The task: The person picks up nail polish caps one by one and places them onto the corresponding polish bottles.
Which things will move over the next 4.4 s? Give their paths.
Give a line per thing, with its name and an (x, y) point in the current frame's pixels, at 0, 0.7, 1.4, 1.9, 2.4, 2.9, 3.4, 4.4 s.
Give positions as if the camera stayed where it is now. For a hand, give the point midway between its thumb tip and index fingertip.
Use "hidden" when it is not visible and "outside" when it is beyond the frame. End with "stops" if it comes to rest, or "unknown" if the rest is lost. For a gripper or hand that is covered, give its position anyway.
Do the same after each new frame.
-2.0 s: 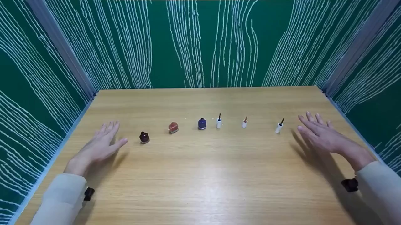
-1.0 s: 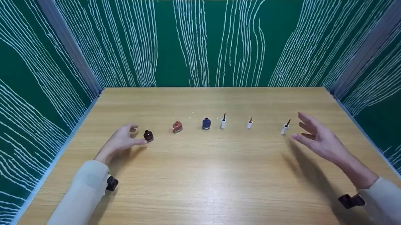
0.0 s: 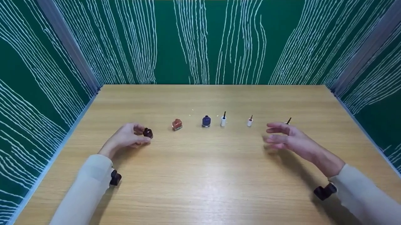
dark red nail polish bottle: (148, 133) (148, 134) (152, 135) (163, 139) (184, 141) (203, 141) (209, 140) (212, 142)
left hand: (156, 134) (159, 135) (162, 136) (174, 141) (195, 143) (213, 143) (220, 142) (222, 145)
right hand: (275, 130) (271, 135) (266, 139) (266, 139) (267, 137) (271, 137) (277, 135) (295, 126)

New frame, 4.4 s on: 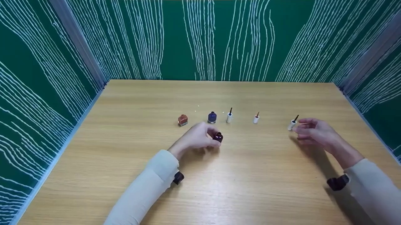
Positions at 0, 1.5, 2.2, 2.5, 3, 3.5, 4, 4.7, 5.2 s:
dark red nail polish bottle: (218, 137) (217, 133) (215, 132) (215, 133) (212, 133) (212, 134) (214, 134) (211, 136) (210, 136)
white nail polish cap with dark red brush: (293, 124) (291, 124) (289, 123) (283, 125) (272, 129) (263, 134) (253, 138) (248, 141) (250, 137)
left hand: (228, 141) (228, 135) (226, 133) (226, 134) (223, 135) (224, 137) (225, 136) (222, 140) (221, 140)
right hand: (303, 124) (296, 124) (295, 124) (290, 126) (278, 131) (268, 135) (260, 140) (254, 144) (255, 138)

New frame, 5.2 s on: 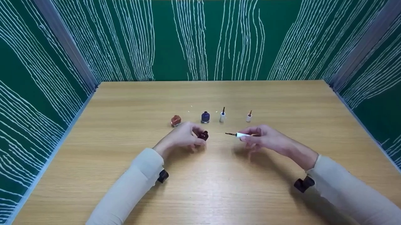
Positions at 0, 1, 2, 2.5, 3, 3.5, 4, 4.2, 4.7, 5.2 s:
dark red nail polish bottle: (203, 136) (204, 138) (210, 138) stops
white nail polish cap with dark red brush: (242, 136) (236, 132) (235, 126) stops
left hand: (214, 140) (214, 142) (220, 140) stops
right hand: (247, 137) (242, 132) (240, 126) stops

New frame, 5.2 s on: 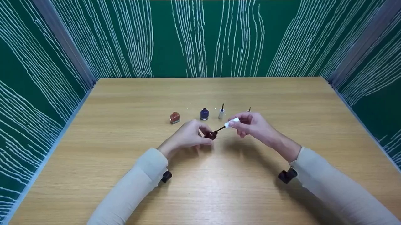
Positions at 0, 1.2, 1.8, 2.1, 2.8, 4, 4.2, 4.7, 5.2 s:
white nail polish cap with dark red brush: (232, 122) (230, 124) (227, 125) (226, 127) (223, 129) (221, 132) stops
right hand: (237, 122) (235, 124) (232, 126) (231, 128) stops

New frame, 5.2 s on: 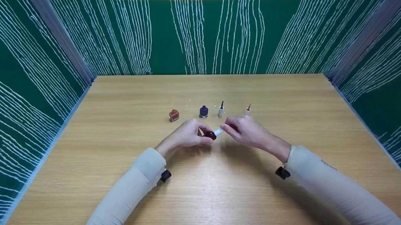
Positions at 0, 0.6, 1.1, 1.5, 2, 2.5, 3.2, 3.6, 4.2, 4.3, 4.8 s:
right hand: (231, 128) (233, 132) (231, 133) (230, 133) (231, 133) (229, 132) (228, 135) (227, 136) (231, 138) stops

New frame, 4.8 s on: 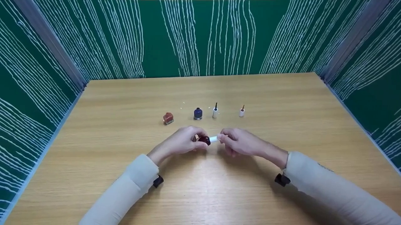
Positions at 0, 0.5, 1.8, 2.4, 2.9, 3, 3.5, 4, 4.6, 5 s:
dark red nail polish bottle: (204, 141) (205, 142) (201, 142) (202, 145) (200, 143) (199, 143) (197, 142) (194, 137) (188, 135) (188, 136)
white nail polish cap with dark red brush: (215, 139) (216, 140) (212, 139) (214, 142) (211, 140) (211, 140) (208, 139) (201, 131) (190, 126) (189, 127)
left hand: (216, 142) (215, 145) (213, 142) (214, 145) (212, 144) (211, 144) (209, 142) (204, 137) (197, 134) (196, 134)
right hand: (227, 140) (223, 142) (219, 140) (221, 133) (219, 141) (219, 141) (216, 139) (209, 133) (201, 136) (199, 136)

